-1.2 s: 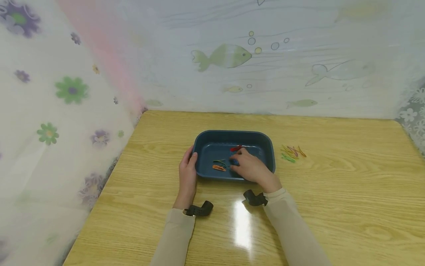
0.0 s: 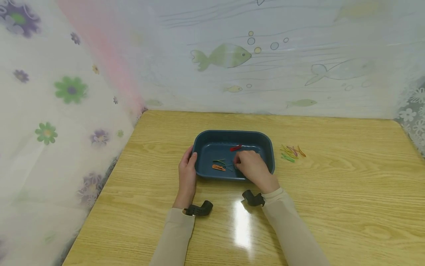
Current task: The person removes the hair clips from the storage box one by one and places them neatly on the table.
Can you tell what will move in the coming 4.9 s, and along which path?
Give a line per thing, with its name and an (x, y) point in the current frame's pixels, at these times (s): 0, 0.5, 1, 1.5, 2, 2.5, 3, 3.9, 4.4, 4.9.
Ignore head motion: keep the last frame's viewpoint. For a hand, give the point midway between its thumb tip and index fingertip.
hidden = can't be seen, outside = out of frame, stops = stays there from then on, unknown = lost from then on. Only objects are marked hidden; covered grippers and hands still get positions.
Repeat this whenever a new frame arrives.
blue hair clip: (235, 163) (232, 160) (233, 156) (242, 153) (250, 149) (255, 145) (265, 141) (276, 139) (277, 142) (277, 146)
right hand: (234, 165) (233, 160) (236, 159) (243, 155) (253, 150) (257, 147) (266, 143) (278, 141) (279, 144) (279, 146)

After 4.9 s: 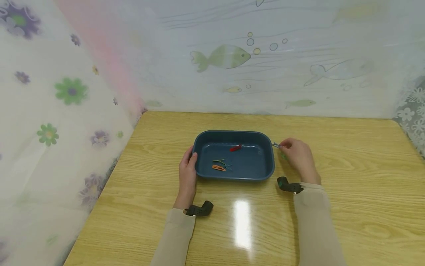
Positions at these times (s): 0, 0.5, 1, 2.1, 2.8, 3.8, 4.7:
right hand: (279, 146) (280, 148) (280, 148) (278, 135) (269, 133) (228, 153) (223, 164)

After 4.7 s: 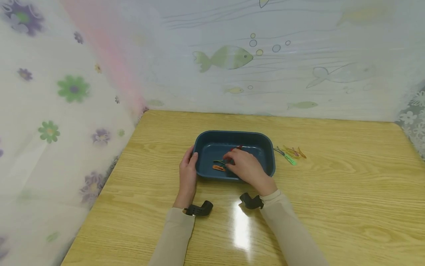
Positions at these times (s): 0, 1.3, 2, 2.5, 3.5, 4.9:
turquoise hair clip: (228, 165) (229, 166) (230, 165) (230, 162) (238, 155) (290, 149)
right hand: (223, 164) (229, 168) (232, 167) (231, 163) (240, 158) (291, 151)

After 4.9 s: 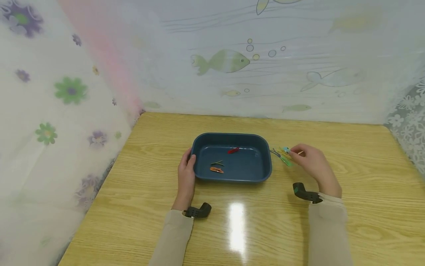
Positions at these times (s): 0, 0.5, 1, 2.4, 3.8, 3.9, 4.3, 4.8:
turquoise hair clip: (286, 150) (289, 153) (293, 155) (296, 166) stops
right hand: (287, 152) (290, 154) (293, 158) (296, 153) (242, 142) (239, 143) (234, 145) (232, 149)

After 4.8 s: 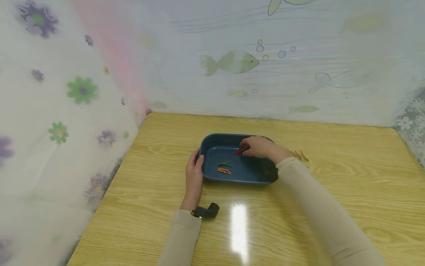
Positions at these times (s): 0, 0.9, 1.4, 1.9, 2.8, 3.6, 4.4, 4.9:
red hair clip: (240, 151) (239, 155) (240, 157) (242, 154) (259, 147) (278, 151) (295, 148) (298, 153)
right hand: (239, 149) (240, 156) (240, 159) (244, 156) (259, 151) (274, 154) (292, 151) (296, 155)

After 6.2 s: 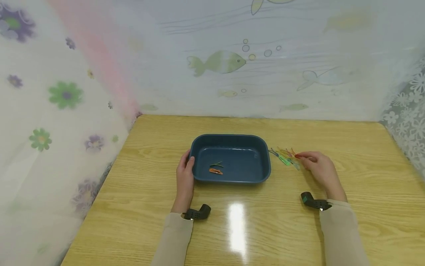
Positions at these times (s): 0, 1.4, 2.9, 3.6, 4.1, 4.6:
right hand: (297, 156) (297, 159) (289, 149) (273, 151) (260, 156) (248, 162)

